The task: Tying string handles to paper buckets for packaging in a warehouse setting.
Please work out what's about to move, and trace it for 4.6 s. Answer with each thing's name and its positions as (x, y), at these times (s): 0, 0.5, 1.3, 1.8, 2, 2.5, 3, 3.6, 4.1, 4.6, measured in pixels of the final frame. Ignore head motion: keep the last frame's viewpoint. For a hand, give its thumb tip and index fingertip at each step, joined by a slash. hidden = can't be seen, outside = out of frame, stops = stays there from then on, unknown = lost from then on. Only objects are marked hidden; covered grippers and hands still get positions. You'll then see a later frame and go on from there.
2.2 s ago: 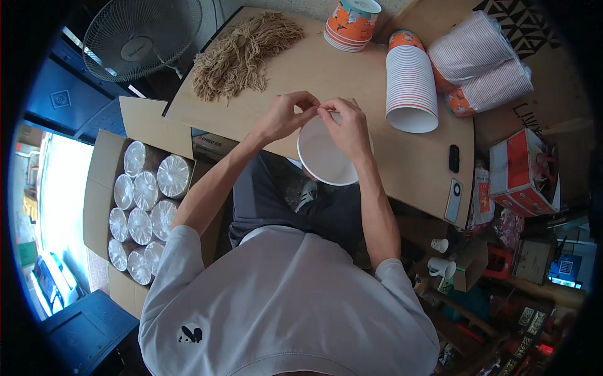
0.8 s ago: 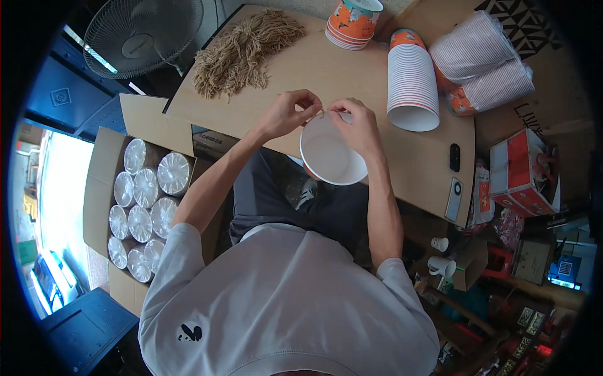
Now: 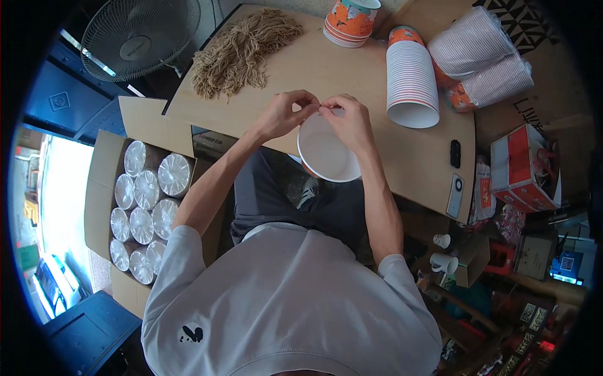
left hand: (315, 108)/(316, 106) (316, 108)/(315, 104) (315, 108)/(314, 102) (315, 101)/(314, 99) (314, 100)/(314, 99) (310, 96)/(312, 100) (306, 94)/(310, 97) (305, 92)/(310, 94) (315, 105)/(311, 90) (315, 97)/(305, 85)

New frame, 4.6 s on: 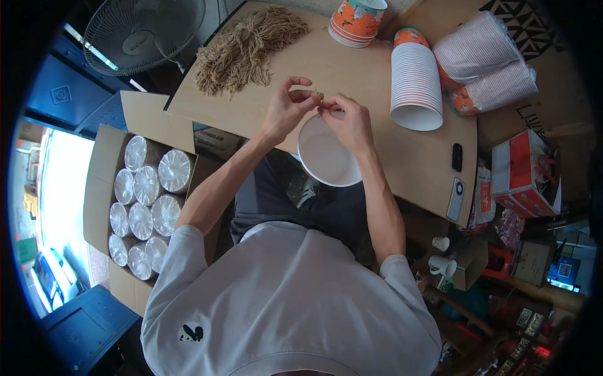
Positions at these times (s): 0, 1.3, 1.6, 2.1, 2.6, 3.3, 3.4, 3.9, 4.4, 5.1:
orange and white paper bucket: (333, 150) (339, 142) (340, 142) (344, 133) (340, 132) (340, 133) (340, 134) (343, 136) (323, 107) (326, 108)
thin tan string: (320, 106) (326, 102) (339, 92) (338, 92) (339, 91) (338, 87) (338, 86) (342, 83) (317, 81) (344, 120)
left hand: (319, 96)/(309, 84) (328, 94)/(321, 85) (329, 91)/(323, 82) (334, 93)/(335, 82) (334, 91)/(334, 86) (326, 99)/(324, 96) (326, 99)/(323, 97) (327, 103)/(324, 98) (301, 79)/(298, 74) (340, 137)/(340, 124)
right hand: (323, 109)/(325, 104) (349, 80)/(345, 77) (345, 87)/(344, 83) (339, 80)/(342, 84) (341, 80)/(344, 86) (347, 65)/(349, 79) (350, 61)/(353, 75) (364, 58)/(362, 71) (448, 115)/(428, 110) (356, 138)/(358, 135)

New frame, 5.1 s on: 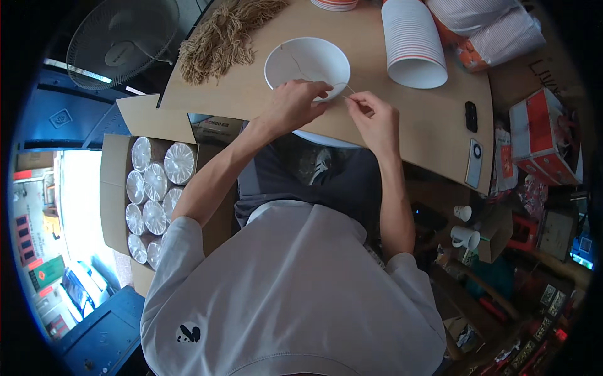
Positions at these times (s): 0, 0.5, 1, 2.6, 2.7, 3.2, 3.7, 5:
thin tan string: (332, 84) (335, 76) (333, 74) (341, 86) (340, 84) (353, 86) (354, 86) (340, 78)
left hand: (330, 102)/(329, 89) (317, 89)/(324, 71) (318, 88)/(322, 71) (332, 84)/(331, 79) (333, 72)/(336, 68) (347, 86)/(349, 81) (346, 80)/(348, 80) (337, 79)/(331, 77)
right hand: (348, 102)/(350, 98) (342, 92)/(347, 86) (336, 89)/(341, 83) (341, 89)/(343, 82) (346, 91)/(349, 84) (354, 92)/(356, 87) (367, 82)/(365, 82) (340, 84)/(342, 73)

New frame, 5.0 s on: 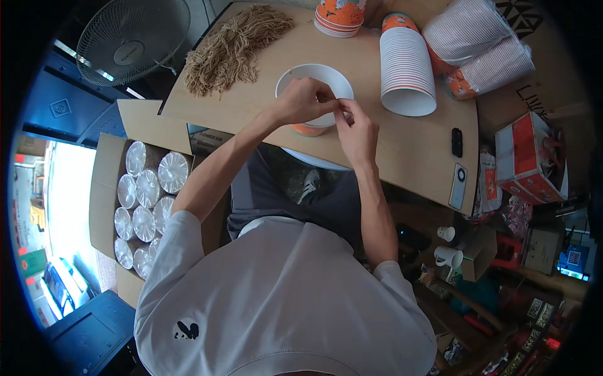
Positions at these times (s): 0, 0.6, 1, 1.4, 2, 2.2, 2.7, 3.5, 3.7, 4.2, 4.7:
orange and white paper bucket: (314, 99) (312, 98) (308, 96) (305, 96) (304, 96) (303, 95) (304, 97) (299, 97) stops
thin tan string: (337, 103) (341, 105) (339, 107) (332, 109) (333, 106) (334, 107) (328, 108) (333, 110) (331, 108) (328, 106) (326, 111)
right hand: (337, 110)/(339, 99) (340, 107)/(339, 99) (340, 115)/(346, 105) (334, 112)/(340, 111) (331, 111)/(337, 107) (329, 112)/(337, 104) (327, 114)/(331, 109) (328, 111)/(333, 110) (329, 110)/(332, 109) (330, 108)/(332, 108) (329, 115)/(328, 105)

